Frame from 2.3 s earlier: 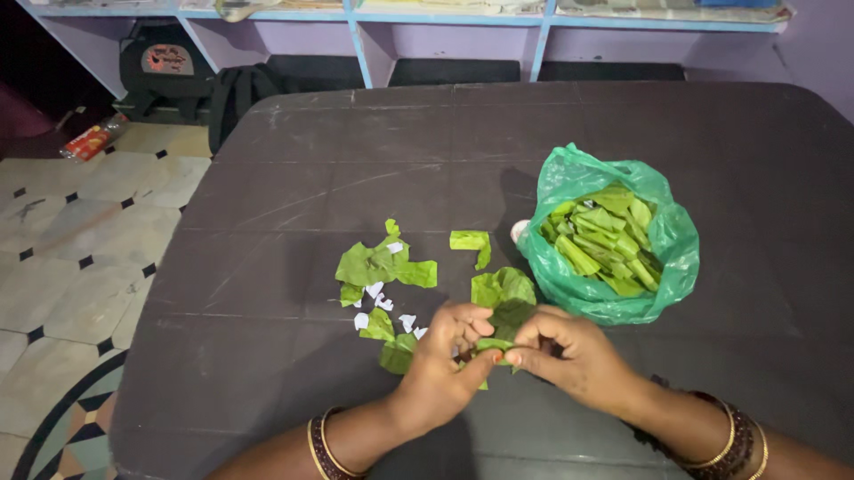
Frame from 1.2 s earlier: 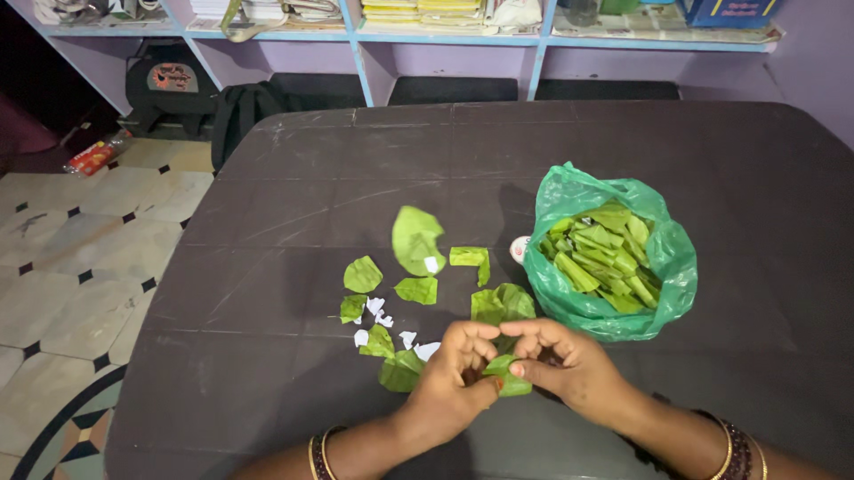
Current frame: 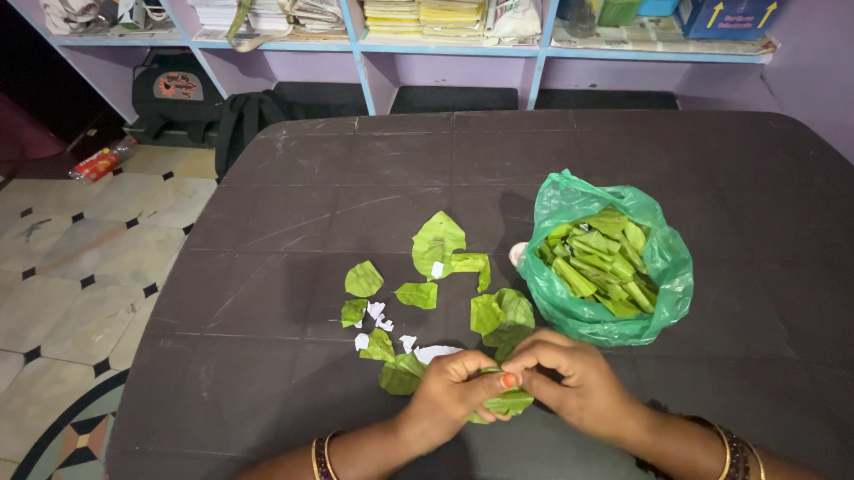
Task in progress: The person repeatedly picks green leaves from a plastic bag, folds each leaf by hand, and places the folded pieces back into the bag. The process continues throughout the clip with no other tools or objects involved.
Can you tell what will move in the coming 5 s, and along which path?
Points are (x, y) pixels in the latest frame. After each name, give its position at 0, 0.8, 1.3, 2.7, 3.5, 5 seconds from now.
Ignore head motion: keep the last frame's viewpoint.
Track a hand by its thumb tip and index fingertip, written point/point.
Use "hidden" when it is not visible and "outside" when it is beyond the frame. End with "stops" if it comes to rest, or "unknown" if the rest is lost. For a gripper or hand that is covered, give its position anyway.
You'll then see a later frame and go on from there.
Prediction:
large green leaf piece: (504, 397) (503, 391) (502, 391) (504, 387) (504, 376) (502, 365)

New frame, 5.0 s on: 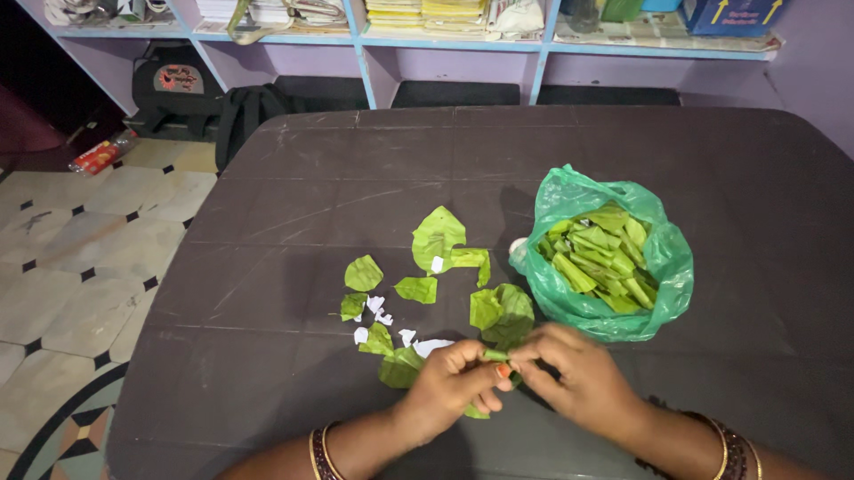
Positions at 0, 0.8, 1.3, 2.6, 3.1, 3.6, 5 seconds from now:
large green leaf piece: (500, 360) (633, 264) hidden hidden hidden hidden hidden
green leaf piece: (504, 332) (504, 332) (504, 332) (495, 353) (499, 372) stops
left hand: (499, 370)/(504, 374) (507, 383)/(510, 368) (489, 347)/(488, 329) (488, 365)/(486, 336) (491, 366)/(488, 361) (495, 377)/(485, 344) (490, 380)/(492, 346)
right hand: (519, 371)/(517, 355) (654, 273)/(651, 261) (628, 276)/(627, 269) (515, 363)/(522, 355) (512, 390)/(510, 404) (514, 374)/(509, 371) (517, 373)/(506, 346)

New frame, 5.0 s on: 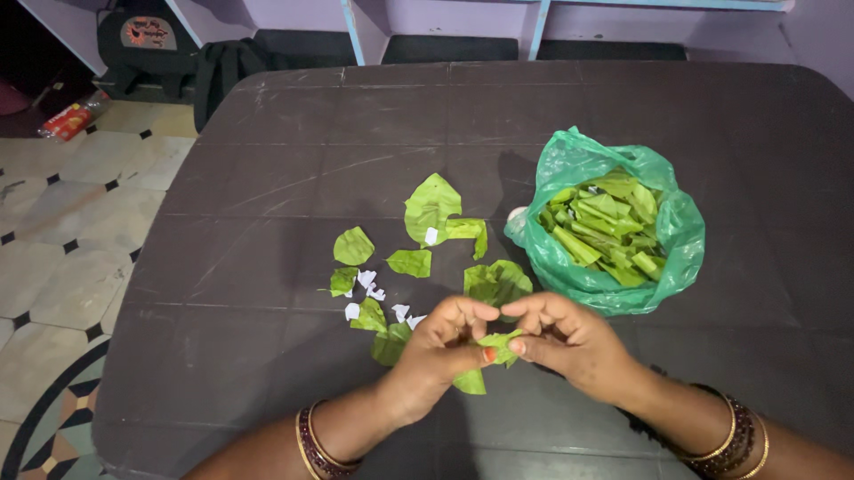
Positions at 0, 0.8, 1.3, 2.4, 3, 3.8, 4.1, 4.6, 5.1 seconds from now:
green leaf piece: (500, 348) (501, 346) (503, 352) (505, 347) (510, 348) (634, 238) hidden hidden hidden
small bright green leaf piece: (479, 283) (479, 283) (479, 283) (479, 283) (479, 283) (479, 283) (479, 293) (509, 335) (508, 351)
left hand: (491, 355)/(493, 319) (498, 347)/(503, 344) (500, 345)/(504, 351) (497, 338)/(503, 345) (497, 338)/(503, 348) (467, 306)/(472, 286) (477, 315)/(472, 285) (500, 346)/(503, 348) (496, 357)/(511, 348)
right hand: (519, 347)/(507, 319) (520, 347)/(511, 336) (519, 347)/(515, 332) (513, 345)/(504, 332) (517, 341)/(512, 331) (641, 237)/(639, 225) (624, 252)/(619, 236) (533, 336)/(510, 295) (530, 342)/(525, 334)

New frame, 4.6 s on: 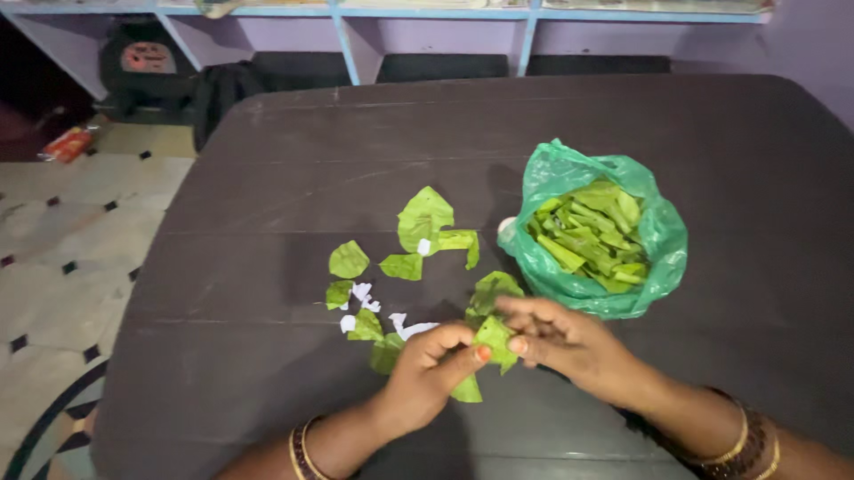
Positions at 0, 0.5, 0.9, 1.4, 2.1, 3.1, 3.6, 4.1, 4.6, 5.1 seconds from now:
small bright green leaf piece: (496, 341) (494, 357) (488, 358) (492, 354) (487, 353) (485, 351) (608, 231) hidden hidden hidden
small white paper scrap: (398, 320) (398, 320) (398, 320) (398, 320) (398, 320) (398, 320) (398, 320) (398, 320) (398, 314) (501, 354)
left hand: (486, 352)/(489, 354) (482, 363)/(498, 354) (485, 352)/(493, 357) (484, 350)/(491, 360) (488, 350)/(490, 366) (486, 355)/(492, 356) (441, 311)/(443, 292) (378, 314)/(390, 294) (402, 319)/(404, 309) (489, 355)/(485, 341)
right hand: (517, 341)/(494, 302) (516, 347)/(510, 340) (509, 361)/(490, 341) (508, 347)/(500, 338) (504, 353)/(497, 345) (504, 354)/(499, 352) (625, 240)/(623, 228) (607, 242)/(609, 234) (503, 350)/(496, 332) (506, 364)/(494, 344)

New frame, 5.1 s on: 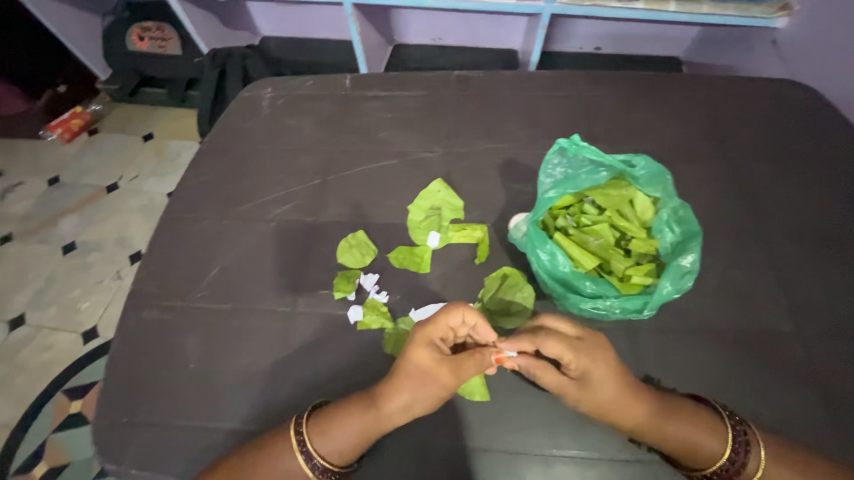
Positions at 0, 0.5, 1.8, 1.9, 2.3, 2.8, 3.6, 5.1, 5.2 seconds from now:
small white paper scrap: (508, 353) hidden (616, 244) (616, 244) (616, 244) (616, 244) (616, 244) hidden hidden
larger white paper piece: (427, 312) (445, 318) (495, 368) (491, 373) (496, 362) (498, 353) (513, 335) (606, 235) (606, 235)
left hand: (496, 354)/(493, 340) (443, 330)/(441, 302) (498, 361)/(501, 365) (497, 359)/(502, 364) (493, 354)/(504, 354) (483, 341)/(495, 333) (489, 357)/(494, 328) (350, 256)/(335, 244) (344, 252)/(332, 245)
right hand: (513, 364)/(502, 343) (611, 252)/(603, 234) (513, 353)/(519, 342) (508, 368)/(506, 356) (509, 356)/(502, 336) (514, 369)/(493, 340) (521, 342)/(508, 324) (513, 366)/(497, 346) (513, 365)/(497, 345)

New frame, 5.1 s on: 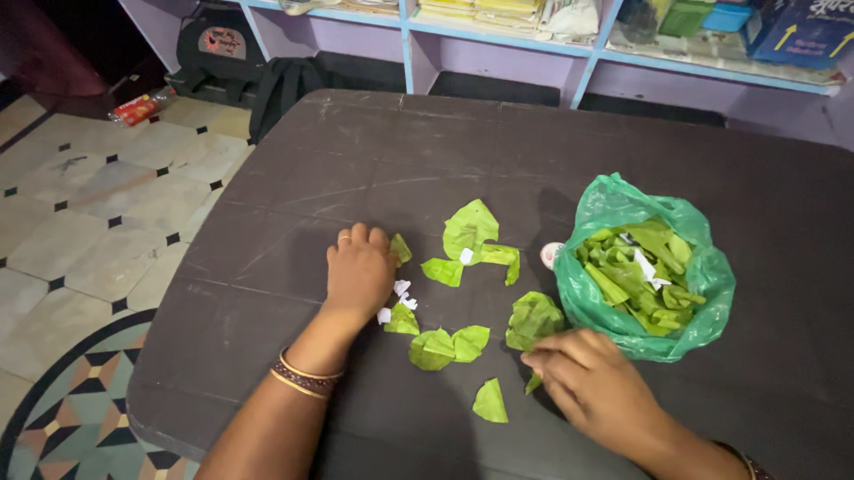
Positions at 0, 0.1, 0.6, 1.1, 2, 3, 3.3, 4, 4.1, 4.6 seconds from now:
rounded green leaf piece: (395, 249) (393, 249) (519, 332) (521, 368) (526, 374) (518, 374) (523, 373) (521, 365) (520, 365) (527, 371)
left hand: (393, 256)/(380, 243) (387, 251)/(378, 243) (516, 348)/(505, 298) (521, 367)/(529, 335) (523, 369)/(533, 362) (520, 360)/(517, 374) (522, 365)/(522, 373) (520, 355)/(522, 369) (520, 352)/(519, 369) (517, 354)/(521, 359)
right hand: (540, 379)/(527, 357) (540, 379)/(526, 357) (546, 366)/(540, 343) (540, 371)/(532, 361) (537, 367)/(533, 350) (539, 378)/(534, 363) stops

